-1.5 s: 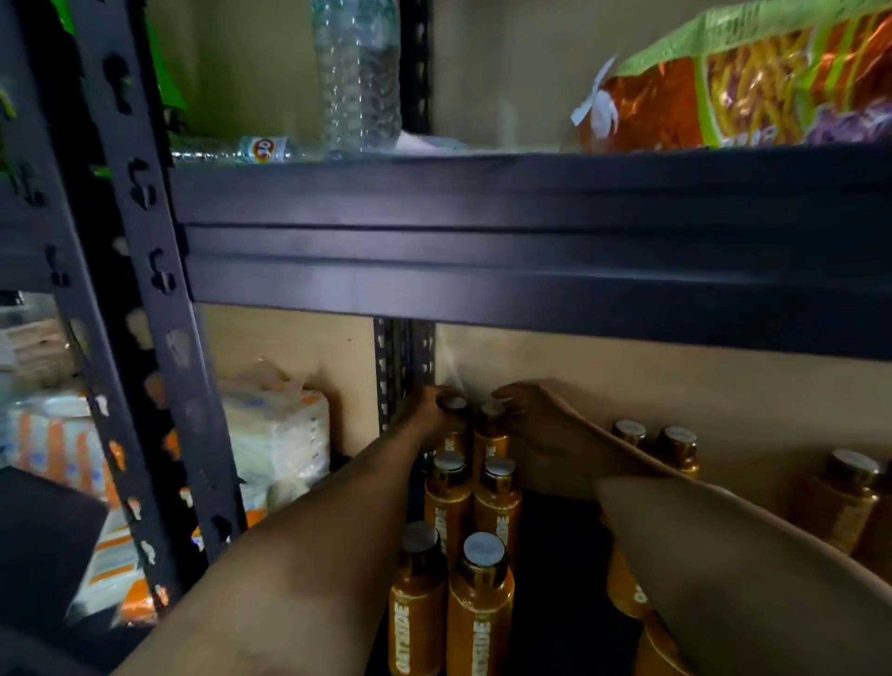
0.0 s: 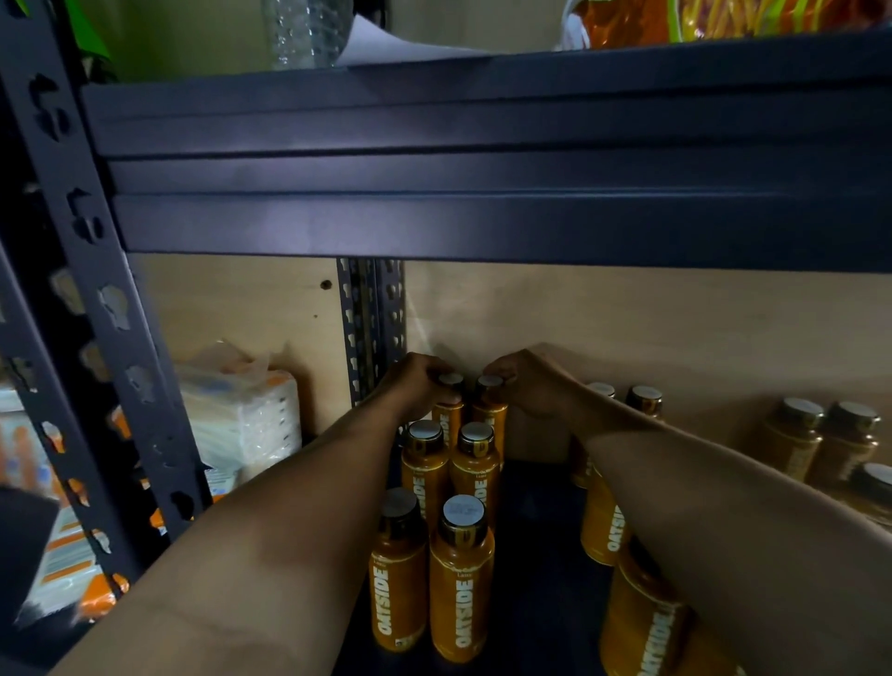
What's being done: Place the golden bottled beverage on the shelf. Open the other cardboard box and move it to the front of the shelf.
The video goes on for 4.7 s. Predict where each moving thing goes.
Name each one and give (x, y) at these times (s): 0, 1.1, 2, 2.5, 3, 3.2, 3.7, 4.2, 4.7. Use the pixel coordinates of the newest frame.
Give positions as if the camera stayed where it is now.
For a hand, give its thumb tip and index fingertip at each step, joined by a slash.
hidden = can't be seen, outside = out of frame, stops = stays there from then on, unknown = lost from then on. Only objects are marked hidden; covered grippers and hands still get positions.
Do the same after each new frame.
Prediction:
left hand: (455, 397)/(456, 368) (494, 375)/(490, 363) outside outside outside outside outside outside outside
right hand: (485, 391)/(485, 380) (536, 435)/(525, 423) outside outside outside outside outside outside outside

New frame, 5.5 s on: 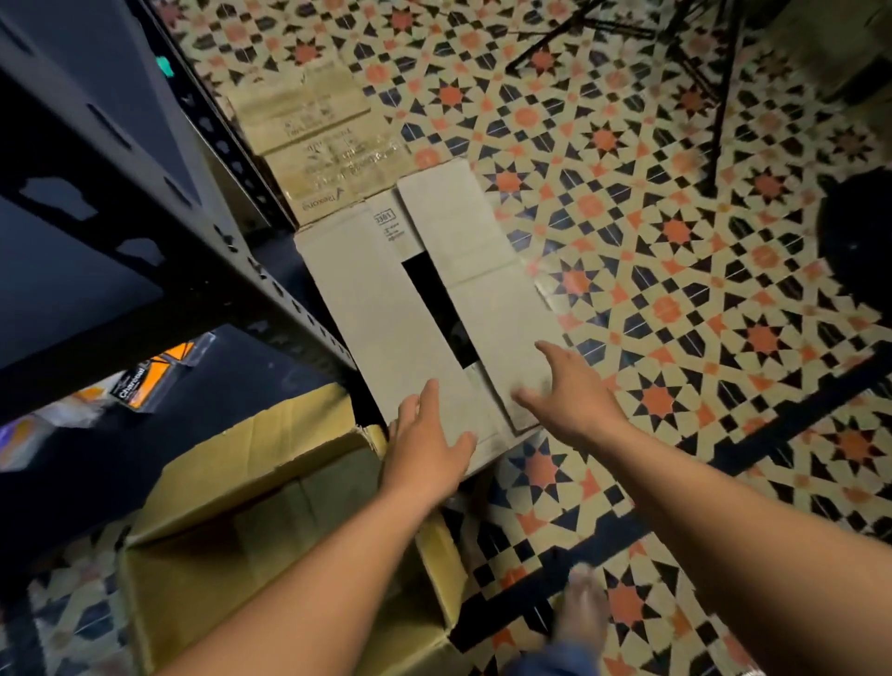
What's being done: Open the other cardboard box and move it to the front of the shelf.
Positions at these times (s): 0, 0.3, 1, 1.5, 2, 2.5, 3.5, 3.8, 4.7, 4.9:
pale cardboard box of brown bottles: (432, 309) (432, 309) (442, 315) (464, 325) (501, 325) (489, 315) (497, 321) (479, 332) (493, 323) (485, 331)
left hand: (471, 424)/(429, 370) (459, 352)/(386, 327) (429, 349)/(372, 315) (394, 374)/(371, 311) (422, 397)/(408, 363) (386, 416)/(387, 407) (382, 427)/(369, 434) (479, 356)/(399, 416) (513, 506)/(459, 497) (524, 461)/(462, 500)
right hand: (511, 386)/(537, 337) (470, 339)/(504, 279) (499, 307)/(496, 277) (578, 316)/(549, 273) (604, 306)/(600, 233) (562, 259)/(551, 169) (498, 255)/(462, 212) (489, 287)/(445, 230) (508, 183)/(460, 161) (500, 218)/(455, 175)

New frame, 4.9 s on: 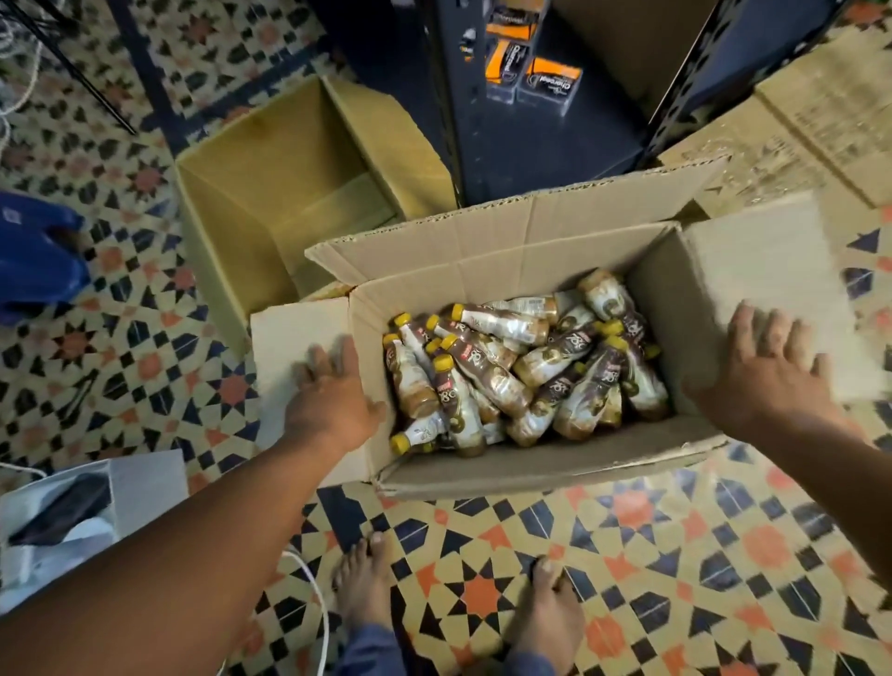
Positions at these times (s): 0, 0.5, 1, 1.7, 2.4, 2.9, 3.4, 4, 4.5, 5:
pale cardboard box of brown bottles: (523, 355) (525, 357) (551, 410) (549, 425) (529, 514) outside hidden outside outside outside
left hand: (383, 398)/(345, 332) (377, 409)/(329, 349) (373, 413)/(348, 354) (394, 398)/(374, 364) (309, 476)/(307, 465) outside unknown
right hand: (689, 374)/(751, 306) (709, 375)/(716, 348) (728, 465)/(748, 437) (725, 450)/(740, 406) (771, 520)/(785, 445) unknown

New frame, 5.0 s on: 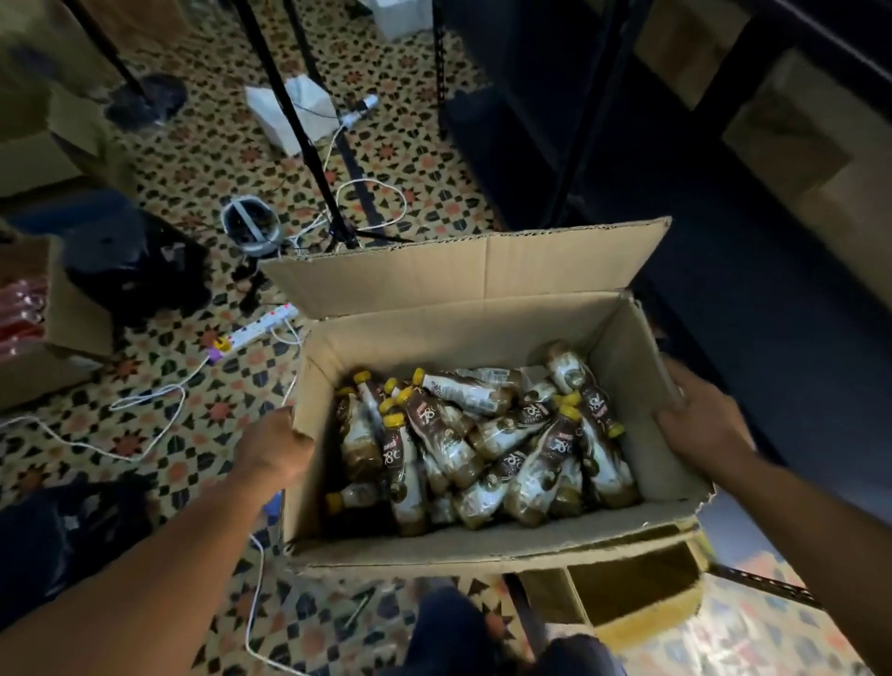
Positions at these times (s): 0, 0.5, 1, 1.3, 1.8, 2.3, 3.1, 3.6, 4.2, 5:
pale cardboard box of brown bottles: (481, 429) (482, 370) (462, 339) (463, 337) (482, 359) (511, 415) (510, 440) (541, 443) (551, 430) (550, 436)
left hand: (300, 439)/(302, 439) (325, 353)/(322, 348) (342, 295)/(342, 294) (370, 280)/(370, 273) (421, 298)/(421, 295) (465, 342)/(466, 341) (476, 363)/(472, 363) (509, 363)/(504, 364) (547, 360)/(547, 334) (552, 358)/(582, 352)
right hand: (660, 410)/(652, 355) (643, 366)/(638, 323) (603, 370)/(623, 335) (572, 383)/(596, 355) (560, 416)/(583, 393) (574, 486)/(602, 474) (561, 520)/(580, 517) (595, 524)/(610, 519) (602, 480)/(636, 488) (639, 493)/(655, 471)

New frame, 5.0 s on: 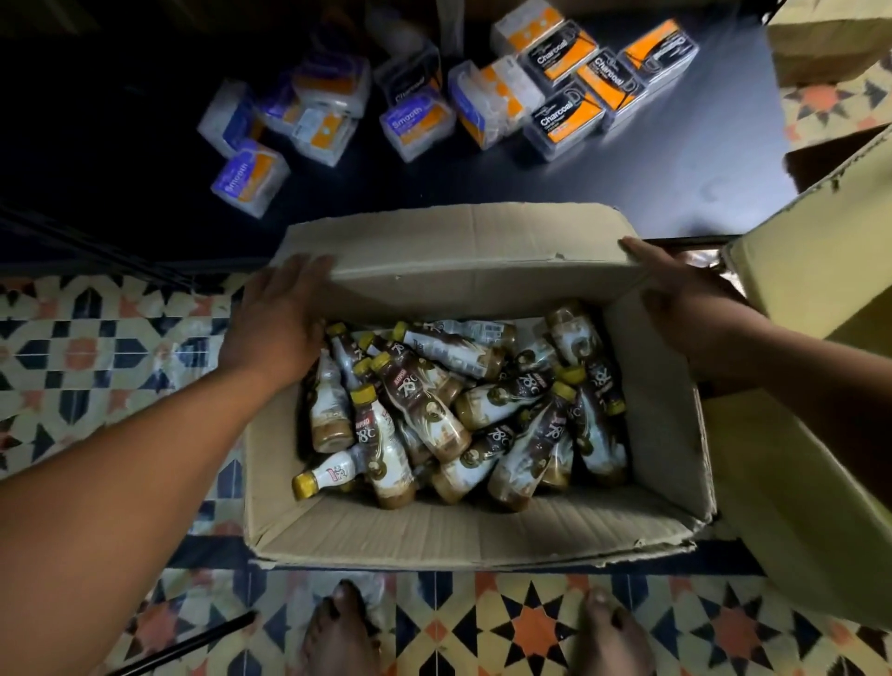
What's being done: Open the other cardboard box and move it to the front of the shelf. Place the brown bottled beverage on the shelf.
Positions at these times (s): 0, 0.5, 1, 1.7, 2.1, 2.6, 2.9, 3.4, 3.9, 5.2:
pale cardboard box of brown bottles: (474, 404) (471, 409) (463, 414) (455, 421) (464, 426) stops
brown bottle with yellow cap: (421, 408) (421, 408) (421, 408) (421, 408) (421, 408) (421, 408) (421, 408) (429, 426) (429, 435) hidden
brown bottle with yellow cap: (531, 447) (531, 447) (531, 447) (531, 447) (531, 447) (531, 447) (531, 447) (516, 461) (514, 468) hidden
left hand: (313, 324)/(325, 256) (300, 341)/(316, 266) (260, 361)/(303, 272) (253, 394)/(232, 320) (304, 399)/(306, 356) (375, 364)/(378, 342) (404, 364)/(392, 362) (425, 379)/(410, 372) (420, 401)/(416, 374) unknown
right hand: (653, 293)/(623, 240) (650, 290)/(644, 256) (656, 327)/(642, 262) (639, 386)/(663, 292) (606, 387)/(616, 338) (564, 355)/(563, 341) (552, 349)/(553, 354) (543, 392)/(570, 406) (514, 418)/(543, 418) unknown

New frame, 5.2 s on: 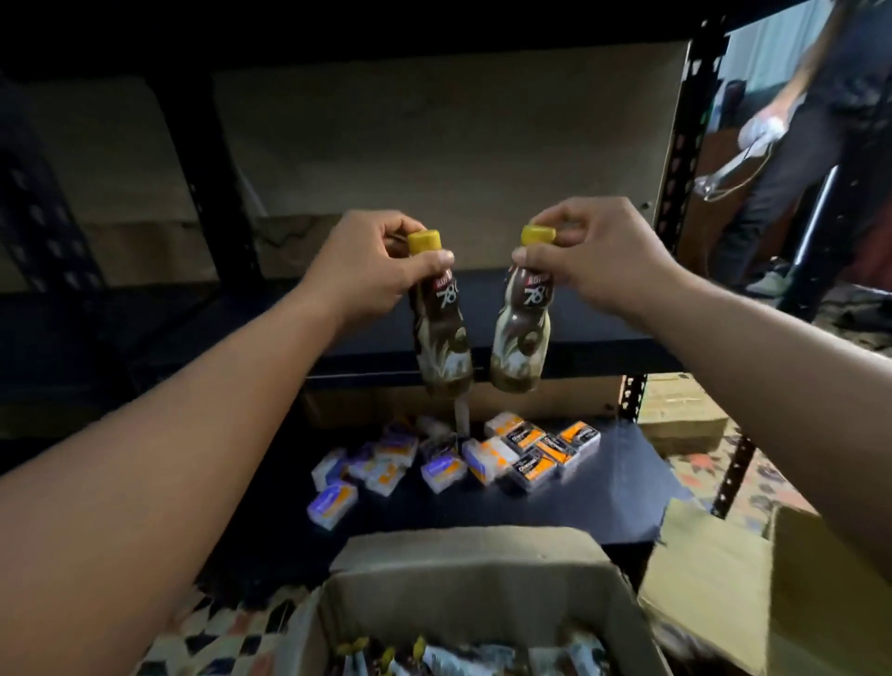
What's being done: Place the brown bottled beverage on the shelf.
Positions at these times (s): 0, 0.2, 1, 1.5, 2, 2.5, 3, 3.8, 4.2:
brown bottle with yellow cap: (440, 318) (445, 271) (574, 249) (604, 237) (610, 229) stops
brown bottle with yellow cap: (524, 315) (531, 270) (625, 246) (643, 233) (641, 229) (638, 225) stops
left hand: (454, 258)/(439, 244) (462, 222)/(445, 212) (585, 217)/(577, 207) (616, 204)/(607, 194) (622, 197)/(613, 186) (619, 196)/(609, 186) (612, 194)/(608, 180) stops
right hand: (509, 255)/(525, 231) (514, 221)/(528, 199) (604, 215)/(609, 196) (628, 201)/(631, 186) (627, 196)/(634, 177) (625, 194)/(633, 175) (631, 191)/(636, 173) (634, 197)/(643, 172) (635, 197)/(645, 171)

